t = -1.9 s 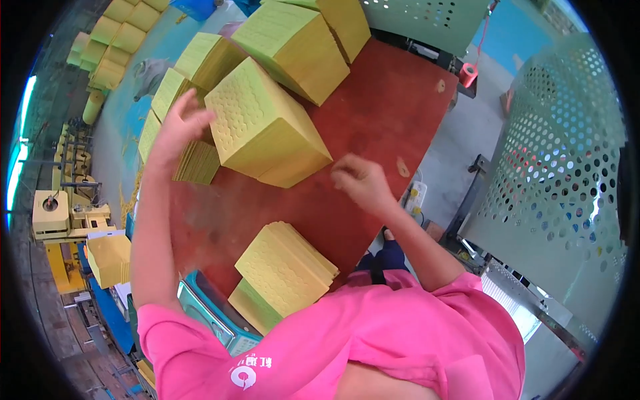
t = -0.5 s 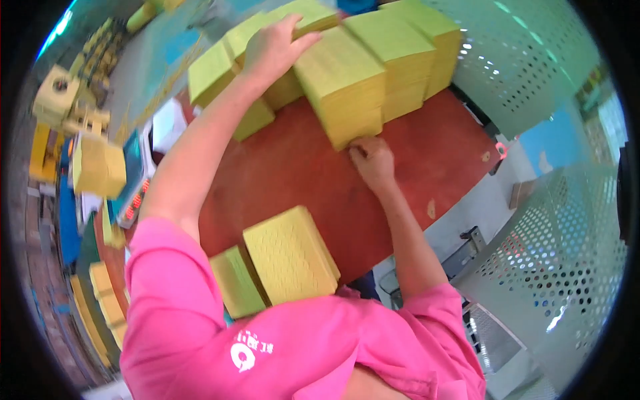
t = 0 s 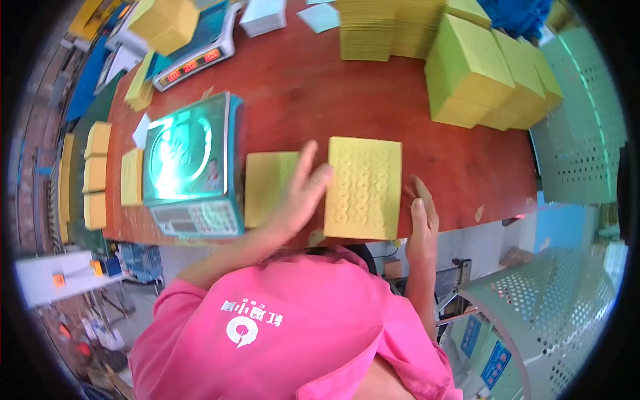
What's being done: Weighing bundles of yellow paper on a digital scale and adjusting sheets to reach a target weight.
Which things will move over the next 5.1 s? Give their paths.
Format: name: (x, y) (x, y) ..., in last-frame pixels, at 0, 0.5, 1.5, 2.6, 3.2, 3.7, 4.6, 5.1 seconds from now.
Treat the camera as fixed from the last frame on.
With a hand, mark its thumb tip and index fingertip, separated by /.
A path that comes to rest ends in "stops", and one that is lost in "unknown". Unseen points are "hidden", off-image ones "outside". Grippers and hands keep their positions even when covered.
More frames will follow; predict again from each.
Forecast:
short stack of yellow paper: (363, 188) (376, 176) (364, 182) stops
bundle of yellow paper: (95, 210) (95, 210) (95, 210) (124, 219) (125, 237) (174, 146) (187, 137) (187, 137)
bundle of yellow paper: (95, 174) (95, 174) (95, 174) (95, 174) (95, 174) (95, 174) (105, 168) (142, 218)
left hand: (328, 167)/(314, 142) (360, 176)/(336, 155) (117, 265)/(122, 261) (107, 212)/(112, 212) (108, 230)/(117, 220) (157, 155)/(175, 142) (90, 165)/(92, 166) (120, 211)/(129, 195)
right hand: (414, 197)/(412, 180) (417, 185)/(421, 166) (145, 272)/(144, 274) (143, 255)/(144, 255) (128, 262)/(129, 256) (150, 176)/(152, 150) (114, 207)/(107, 195) (111, 211)/(108, 191)

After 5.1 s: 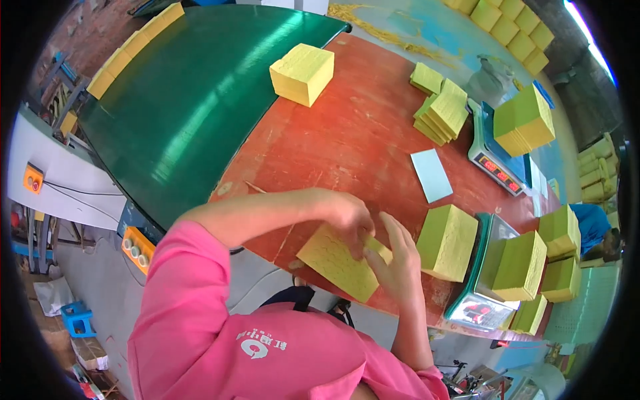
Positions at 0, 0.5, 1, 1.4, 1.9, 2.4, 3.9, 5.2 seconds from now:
bundle of yellow paper: (343, 260) (340, 268) (336, 289) (340, 299) (542, 275) (551, 256) (540, 249) (544, 264)
left hand: (352, 247)/(363, 227) (277, 275)/(288, 272) (303, 299)/(309, 280) (303, 299)/(314, 280) (544, 269)/(537, 250) (566, 238)/(552, 228) (530, 249)/(528, 236) (476, 292)/(476, 286)
right hand: (370, 253)/(387, 220) (355, 279)/(369, 257) (352, 299)/(369, 278) (356, 305)/(368, 278) (548, 288)/(535, 271) (554, 257)/(544, 251) (542, 254)/(533, 239) (523, 317)/(520, 309)

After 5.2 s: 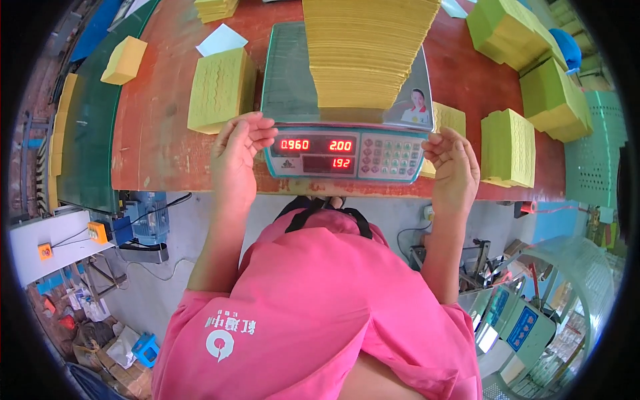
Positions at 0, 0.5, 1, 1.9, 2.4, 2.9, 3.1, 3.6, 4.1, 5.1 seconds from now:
thin bunch of yellow paper sheets: hidden hidden hidden outside (419, 167) (452, 181) (422, 180) (289, 175) (208, 74) (217, 86)
left hand: (241, 122)/(258, 115) (238, 120)/(252, 113) (330, 2)/outside outside (333, 218)/(345, 210) (382, 196)/(384, 176) (355, 187)/(361, 179) (260, 189)/(266, 180) (194, 84)/(201, 85) (205, 95)/(207, 97)
right hand: (458, 143)/(444, 129) (447, 151)/(437, 137) (412, 150)/(400, 140) (400, 158)/(391, 148) (459, 239)/(423, 174) (436, 212)/(432, 182) (420, 207)/(415, 184) (328, 186)/(328, 178) (238, 67)/(247, 53) (250, 82)/(259, 73)

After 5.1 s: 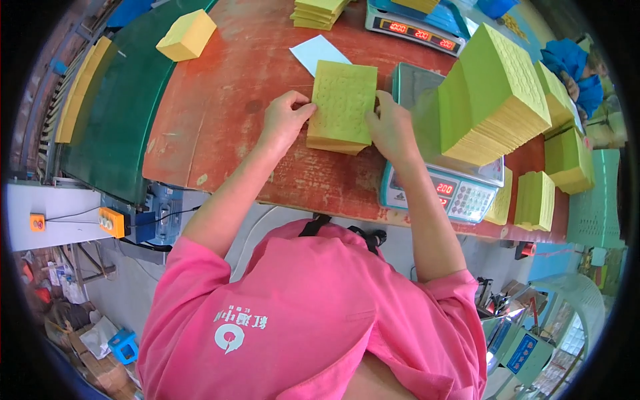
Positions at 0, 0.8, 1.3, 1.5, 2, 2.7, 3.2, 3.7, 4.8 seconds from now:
thin bunch of yellow paper sheets: (343, 103) (408, 131) (408, 131) (408, 131) (408, 131) (408, 131) (408, 131) hidden hidden
few embossed yellow paper sheets: hidden hidden hidden hidden (533, 80) (517, 177) (358, 128) (341, 96) (343, 96)
left hand: (313, 106)/(311, 108) (316, 143)/(322, 145) (517, 140)/(530, 124) (529, 114)/(540, 96) (510, 93)/(514, 84) (479, 228)/(496, 221) (323, 131)/(322, 136) (312, 90)/(310, 95) (271, 117)/(273, 111)
right hand: (372, 110)/(376, 103) (388, 233)/(388, 219) (422, 255)/(418, 243) (428, 252)/(422, 240) (423, 237)/(418, 224) (511, 210)/(497, 179) (387, 153)/(380, 138) (371, 108)/(372, 84) (391, 211)/(387, 194)

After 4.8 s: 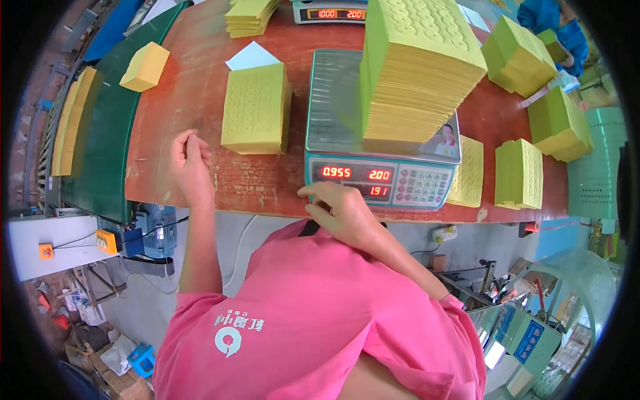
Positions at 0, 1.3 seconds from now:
left hand: (195, 136)/(197, 131) (257, 126)/(238, 97)
right hand: (312, 208)/(305, 191) (425, 246)/(418, 237)

